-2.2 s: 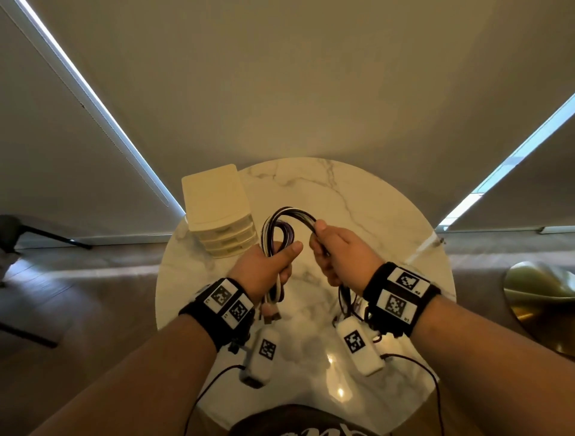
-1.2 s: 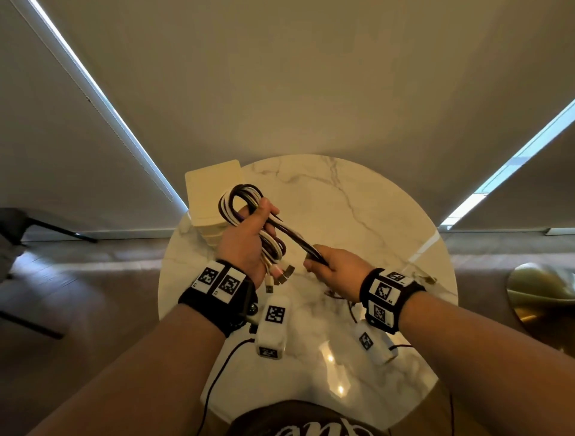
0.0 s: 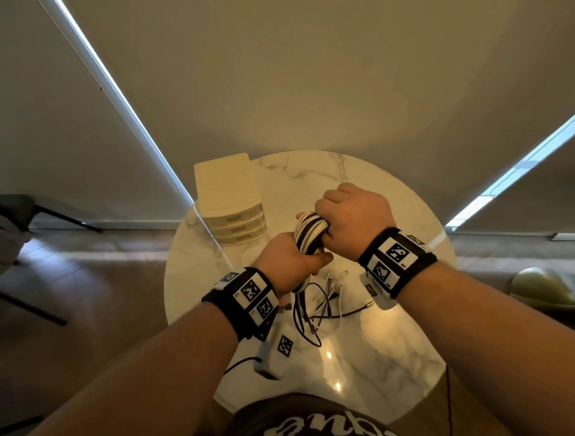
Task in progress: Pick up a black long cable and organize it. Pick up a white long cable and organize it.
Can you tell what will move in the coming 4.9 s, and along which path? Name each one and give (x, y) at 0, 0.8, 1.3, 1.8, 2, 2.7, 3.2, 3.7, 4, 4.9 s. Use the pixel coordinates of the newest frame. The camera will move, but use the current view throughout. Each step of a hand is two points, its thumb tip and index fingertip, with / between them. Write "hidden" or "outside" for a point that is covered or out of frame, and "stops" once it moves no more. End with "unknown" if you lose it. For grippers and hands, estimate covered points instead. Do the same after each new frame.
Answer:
bundle of black and white cables: (307, 247) (309, 254) (307, 258) (306, 247) (295, 244) (282, 232) (258, 215) (242, 225) (240, 231) (299, 257)
left hand: (328, 255)/(317, 263) (328, 263)/(317, 272) (332, 269)/(325, 277) (324, 257)/(316, 266) (317, 241)/(316, 249) (299, 215)/(306, 230) (270, 191)/(275, 206) (240, 200)/(246, 216) (251, 214)/(251, 229) (324, 282)/(321, 272)
right hand: (315, 226)/(323, 221) (324, 236)/(310, 221) (317, 242)/(298, 225) (315, 226)/(316, 228) (300, 224)/(304, 207) (294, 257)/(304, 269) (299, 261)/(310, 274) (323, 269)/(330, 285) (323, 274)/(332, 285) (315, 247)/(301, 224)

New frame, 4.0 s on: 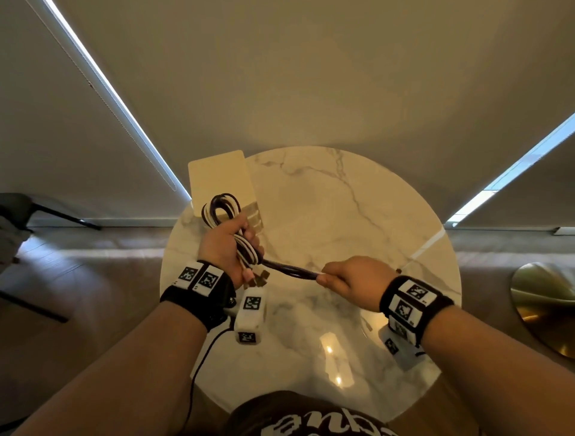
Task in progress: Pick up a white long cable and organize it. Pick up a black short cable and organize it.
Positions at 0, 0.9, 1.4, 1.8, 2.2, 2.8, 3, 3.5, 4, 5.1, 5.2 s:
bundle of black and white cables: (234, 232) (292, 259) (297, 271) (300, 283) (299, 279) (277, 235) (272, 214) (274, 213) (281, 228) (262, 255) (265, 256)
left hand: (244, 215)/(244, 230) (318, 284)/(316, 273) (314, 293)/(310, 292) (323, 300)/(318, 293) (323, 290)/(311, 297) (292, 238)/(298, 244) (285, 212)/(287, 217) (292, 214)/(290, 216) (294, 233)/(297, 234) (267, 267)/(277, 266) (271, 267)/(279, 265)
right hand: (318, 275)/(328, 286) (309, 249)/(294, 225) (308, 254)/(278, 232) (309, 254)/(290, 249) (308, 251)/(291, 248) (293, 232)/(304, 216) (282, 256)/(296, 238) (285, 252)/(286, 245) (284, 267)/(309, 276) (324, 247)/(319, 260) (328, 238)/(320, 257)

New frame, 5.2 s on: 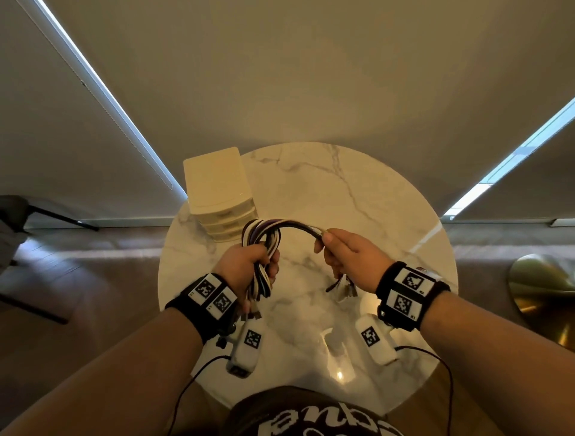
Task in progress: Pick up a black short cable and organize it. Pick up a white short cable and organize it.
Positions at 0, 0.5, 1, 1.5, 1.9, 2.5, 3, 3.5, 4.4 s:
bundle of black and white cables: (261, 252) (278, 251) (279, 252) (292, 242) (304, 245) (317, 251) (325, 269) (322, 262) (325, 256)
left hand: (267, 262)/(275, 260) (302, 238)/(300, 253) (304, 249)/(306, 252) (305, 255)/(305, 256) (317, 258)/(317, 256) (327, 273)/(323, 269) (352, 285)/(344, 274) (342, 272)/(337, 273) (348, 267)/(346, 265)
right hand: (323, 233)/(316, 252) (292, 249)/(298, 273) (297, 263)/(306, 284) (301, 232)/(305, 191) (315, 237)/(311, 236) (324, 244)/(304, 219) (329, 237)/(303, 218) (333, 233)/(323, 221) (329, 229)/(317, 197)

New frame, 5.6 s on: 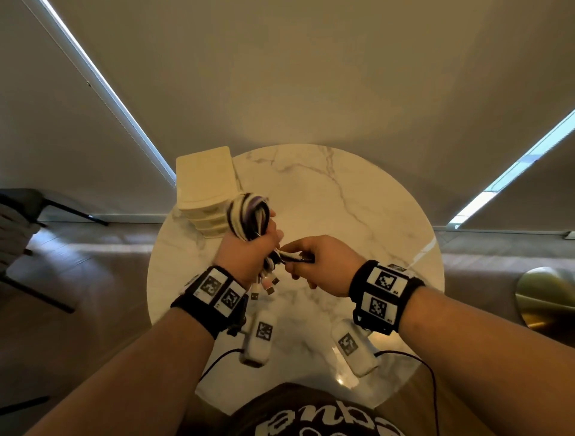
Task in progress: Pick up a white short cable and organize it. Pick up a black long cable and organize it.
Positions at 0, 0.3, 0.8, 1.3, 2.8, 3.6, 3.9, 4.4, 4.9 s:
bundle of black and white cables: (255, 229) (269, 240) (239, 237) (227, 229) (226, 232) (255, 246) (236, 250) (246, 251) (209, 241)
left hand: (278, 231)/(273, 217) (284, 245)/(274, 250) (257, 232)/(256, 231) (247, 217)/(243, 227) (243, 227)/(244, 213) (276, 267)/(274, 265) (259, 254)/(261, 248) (274, 261)/(273, 247) (225, 224)/(226, 221)
right hand: (287, 259)/(279, 247) (287, 258)/(286, 268) (286, 251)/(282, 262) (294, 258)/(293, 264) (272, 257)/(253, 250) (264, 250)/(264, 260) (262, 223)/(264, 230) (233, 237)/(277, 232) (268, 271)/(258, 265)

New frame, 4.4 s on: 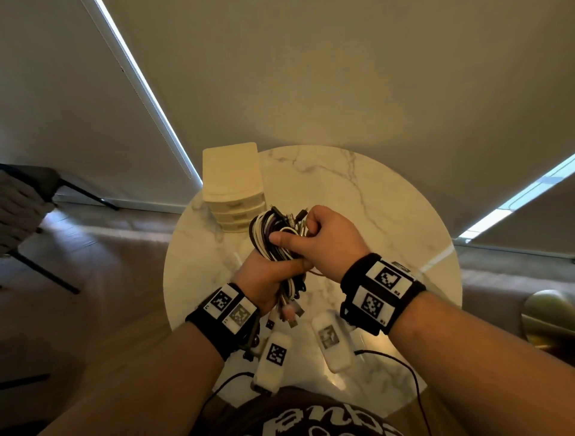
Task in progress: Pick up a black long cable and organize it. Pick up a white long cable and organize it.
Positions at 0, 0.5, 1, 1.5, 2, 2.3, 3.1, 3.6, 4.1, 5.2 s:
bundle of black and white cables: (280, 250) (243, 236) (256, 241) (264, 247) (252, 246) (273, 252) (273, 246) (280, 244) (285, 249) (233, 242)
left hand: (307, 262)/(307, 248) (259, 220)/(261, 218) (275, 230)/(275, 232) (286, 231)/(290, 242) (266, 231)/(272, 227) (296, 258)/(299, 253) (296, 266)/(303, 253) (298, 247)/(312, 236) (302, 260)/(308, 251) (228, 260)/(231, 237)
right hand: (271, 234)/(313, 233) (299, 271)/(290, 264) (309, 236)/(309, 228) (285, 246)/(282, 253) (276, 260)/(285, 262) (291, 227)/(281, 220) (293, 239)/(278, 218) (292, 266)/(278, 215) (299, 244)/(286, 216) (234, 249)/(241, 234)

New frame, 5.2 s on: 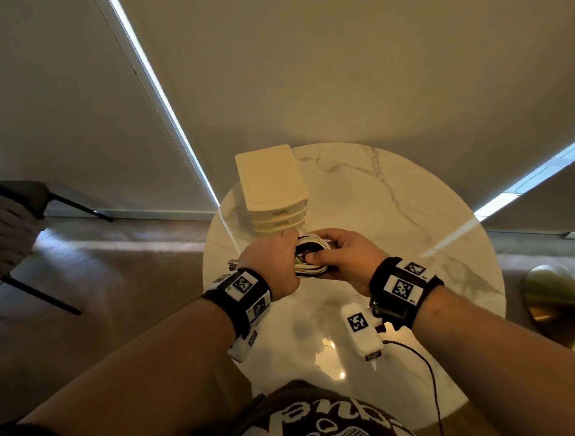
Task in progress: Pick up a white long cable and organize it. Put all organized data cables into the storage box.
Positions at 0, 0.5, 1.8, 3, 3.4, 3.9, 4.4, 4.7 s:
bundle of black and white cables: (301, 254) (289, 254) (278, 206) (284, 202) (283, 210) (310, 258) (306, 259) (301, 254)
translucent plastic storage drawer: hidden hidden (283, 230) (289, 249) stops
left hand: (297, 273)/(296, 249) (277, 264)/(281, 243) (273, 220)/(269, 197) (274, 216)/(278, 192) (274, 225)/(280, 196) (300, 267)/(311, 248) (300, 269)/(311, 252) (290, 268)/(301, 241)
right hand: (308, 262)/(307, 244) (299, 262)/(296, 234) (288, 262)/(286, 228) (308, 269)/(296, 265) (301, 274)/(301, 258) (300, 274)/(320, 246) (297, 269)/(314, 250) (298, 264)/(316, 253)

